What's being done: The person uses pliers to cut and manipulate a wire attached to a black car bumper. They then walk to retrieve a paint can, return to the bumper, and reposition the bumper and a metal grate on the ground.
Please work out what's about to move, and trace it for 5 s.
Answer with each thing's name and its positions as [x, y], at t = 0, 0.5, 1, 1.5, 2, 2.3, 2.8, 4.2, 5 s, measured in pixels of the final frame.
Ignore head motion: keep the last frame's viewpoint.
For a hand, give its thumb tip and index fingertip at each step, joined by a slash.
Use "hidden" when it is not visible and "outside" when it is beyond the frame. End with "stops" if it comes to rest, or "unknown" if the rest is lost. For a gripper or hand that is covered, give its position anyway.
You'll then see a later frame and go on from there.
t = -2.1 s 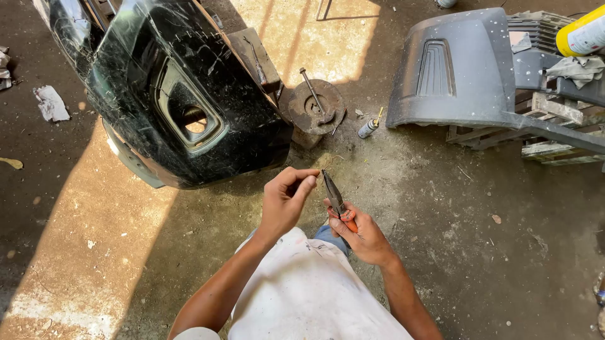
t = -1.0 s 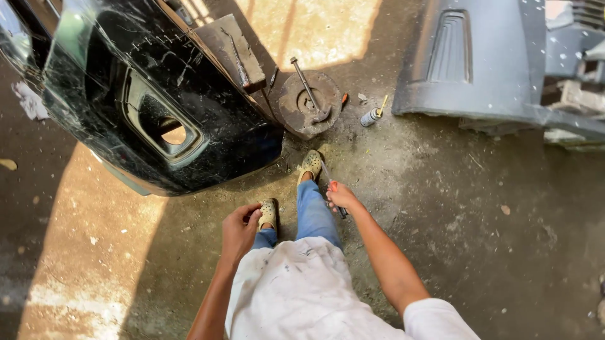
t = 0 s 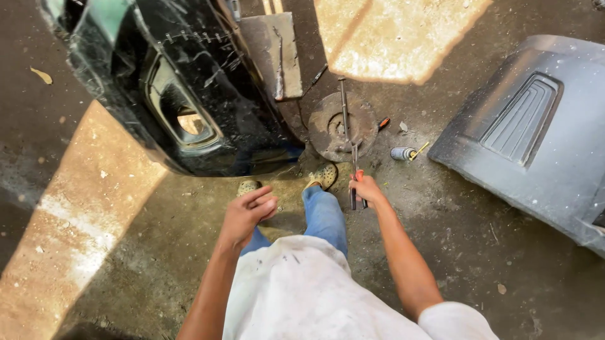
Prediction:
orange-handled long-nose pliers: [356, 176] [280, 232] [282, 278] [331, 325] outside outside outside [334, 339] outside
thin bent metal wire: hidden [251, 219] [250, 267] [294, 311] outside outside outside [319, 323] [317, 325]
left hand: [270, 202]/[269, 188] [244, 238]/[255, 215] [247, 280]/[255, 259] [300, 306]/[286, 324] outside outside [332, 338]/outside outside/[320, 338] outside
right hand: [349, 184]/[350, 187] [267, 253]/[272, 241] [269, 293]/[286, 270] [319, 335]/[341, 311] outside/[354, 333] outside/[354, 331] outside/[351, 336] outside/[318, 332] outside/[323, 336]

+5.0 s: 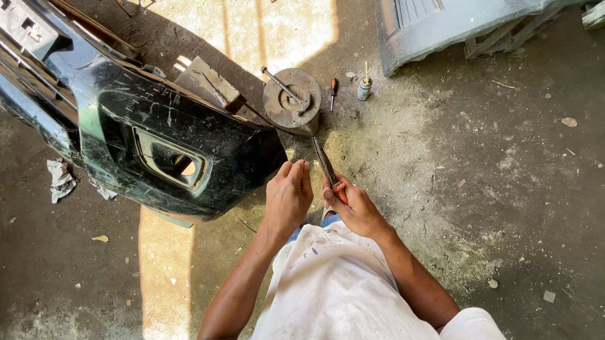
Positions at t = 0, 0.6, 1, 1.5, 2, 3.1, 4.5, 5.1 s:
orange-handled long-nose pliers: [331, 177] [335, 186] [337, 184] [336, 192] [340, 194] [344, 188] [360, 180] [340, 195]
thin bent metal wire: [295, 162] [297, 165] [299, 161] [300, 174] [309, 172] [312, 175] [296, 186] [312, 174]
left hand: [308, 166]/[304, 172] [309, 164]/[312, 164] [307, 163]/[310, 161] [314, 172]/[315, 166] [303, 183]/[307, 167] [322, 174]/[321, 174] [312, 173]/[314, 176] [320, 179]/[318, 177]
right hand: [325, 191]/[324, 183] [328, 198]/[317, 183] [336, 198]/[326, 187] [332, 205]/[323, 196] [331, 205]/[330, 204] [335, 195]/[338, 168] [351, 194]/[360, 163] [330, 207]/[335, 174]

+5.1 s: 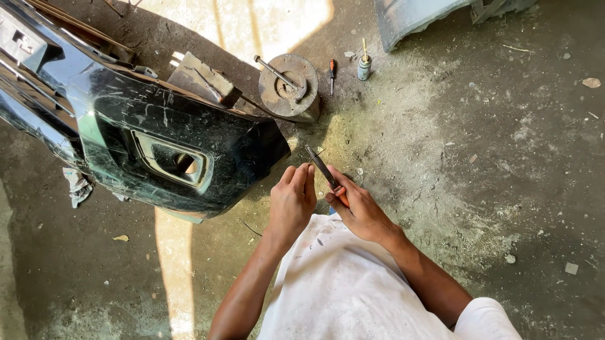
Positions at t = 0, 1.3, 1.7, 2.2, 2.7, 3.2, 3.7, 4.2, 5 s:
orange-handled long-nose pliers: [335, 184] [337, 174] [335, 170] [333, 177] [342, 186] [353, 177] [348, 180] [343, 184] [338, 190]
thin bent metal wire: [304, 165] [298, 149] [296, 203] [287, 208] [290, 205] [292, 185] [298, 187] [300, 177] [298, 175]
left hand: [312, 170]/[310, 168] [301, 156]/[303, 151] [306, 161]/[311, 162] [306, 168]/[315, 179] [315, 183]/[323, 186] [307, 182]/[316, 189] [310, 175]/[327, 179] [311, 171]/[313, 169] [315, 175]/[318, 167]
right hand: [325, 197]/[328, 164] [331, 191]/[326, 175] [331, 188]/[333, 156] [329, 189]/[327, 158] [337, 205]/[333, 192] [350, 198]/[344, 171] [342, 199]/[337, 169] [339, 201]/[335, 168] [330, 209]/[323, 196]

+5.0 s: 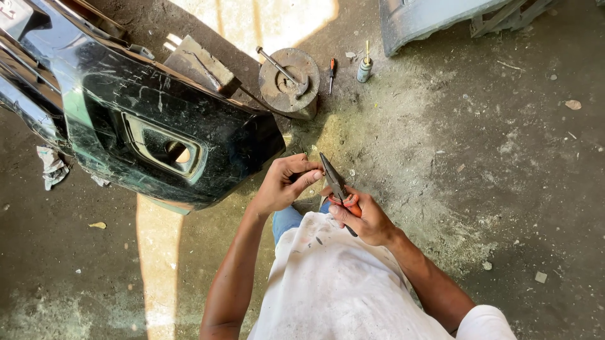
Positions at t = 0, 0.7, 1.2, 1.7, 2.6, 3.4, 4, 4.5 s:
thin bent metal wire: [302, 174] [301, 176] [307, 171] [302, 171] [274, 168] [281, 167] [285, 160] [287, 156]
left hand: [321, 175]/[324, 167] [318, 177]/[322, 168] [311, 177]/[307, 175] [307, 178]/[305, 173] [306, 171]/[300, 172] [314, 170]/[322, 151] [312, 169]/[327, 151] [321, 171]/[330, 154]
right hand: [331, 210]/[324, 196] [335, 212]/[326, 196] [336, 214]/[326, 182] [332, 212]/[327, 189] [331, 207]/[328, 198] [333, 200]/[323, 200] [339, 209]/[320, 199] [339, 214]/[324, 207]

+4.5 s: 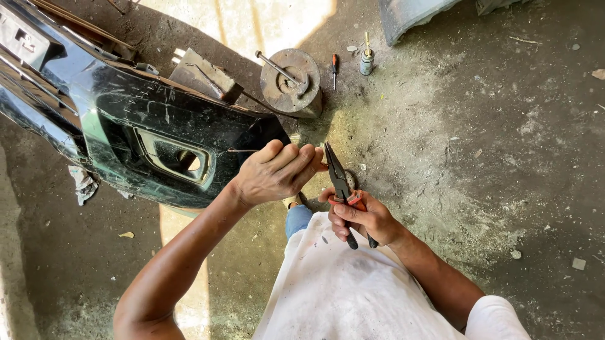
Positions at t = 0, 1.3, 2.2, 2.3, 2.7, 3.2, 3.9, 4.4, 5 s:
orange-handled long-nose pliers: [344, 194] [342, 193] [335, 194] [337, 195] [337, 194] [336, 196] [330, 191] [327, 185] [346, 178]
thin bent metal wire: [279, 154] [281, 157] [263, 161] [263, 160] [256, 156] [256, 161] [253, 164] [258, 167] [270, 173]
left hand: [313, 166]/[320, 148] [318, 178]/[323, 161] [303, 170]/[318, 158] [303, 170]/[317, 159] [305, 174]/[317, 166] [307, 182]/[313, 166] [296, 180]/[305, 167] [297, 177]/[302, 166] [318, 176]/[318, 170]
right hand: [336, 208]/[322, 202] [337, 205]/[319, 199] [337, 211]/[315, 187] [337, 211]/[316, 187] [339, 213]/[317, 196] [327, 214]/[312, 203] [321, 206]/[317, 201] [318, 193]/[321, 191] [341, 195]/[333, 184]

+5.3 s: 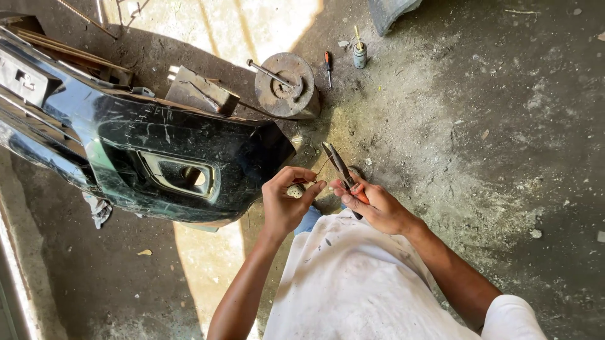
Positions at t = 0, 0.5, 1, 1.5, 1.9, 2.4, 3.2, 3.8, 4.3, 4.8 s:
orange-handled long-nose pliers: [348, 180] [346, 183] [346, 181] [338, 180] [343, 170] [304, 174] [248, 208] [246, 212] stops
thin bent metal wire: [302, 183] [269, 190] [272, 191] [269, 189] [297, 170] [260, 166] [154, 179] [176, 179] [178, 190] [178, 199]
left hand: [323, 183]/[313, 177] [313, 182]/[312, 177] [311, 191]/[317, 176] [313, 182]/[311, 176] [314, 175]/[305, 167] [277, 168]/[281, 157] [192, 198]/[197, 185] [194, 205]/[200, 193] [195, 208]/[197, 199] [195, 212]/[195, 203]
right hand: [345, 198]/[337, 186] [341, 202]/[336, 183] [342, 198]/[340, 165] [335, 195]/[332, 174] [337, 187]/[334, 162] [296, 193]/[308, 158] [238, 226]/[242, 211] [235, 222]/[237, 225] [225, 226]/[234, 229] [232, 224]/[240, 210]

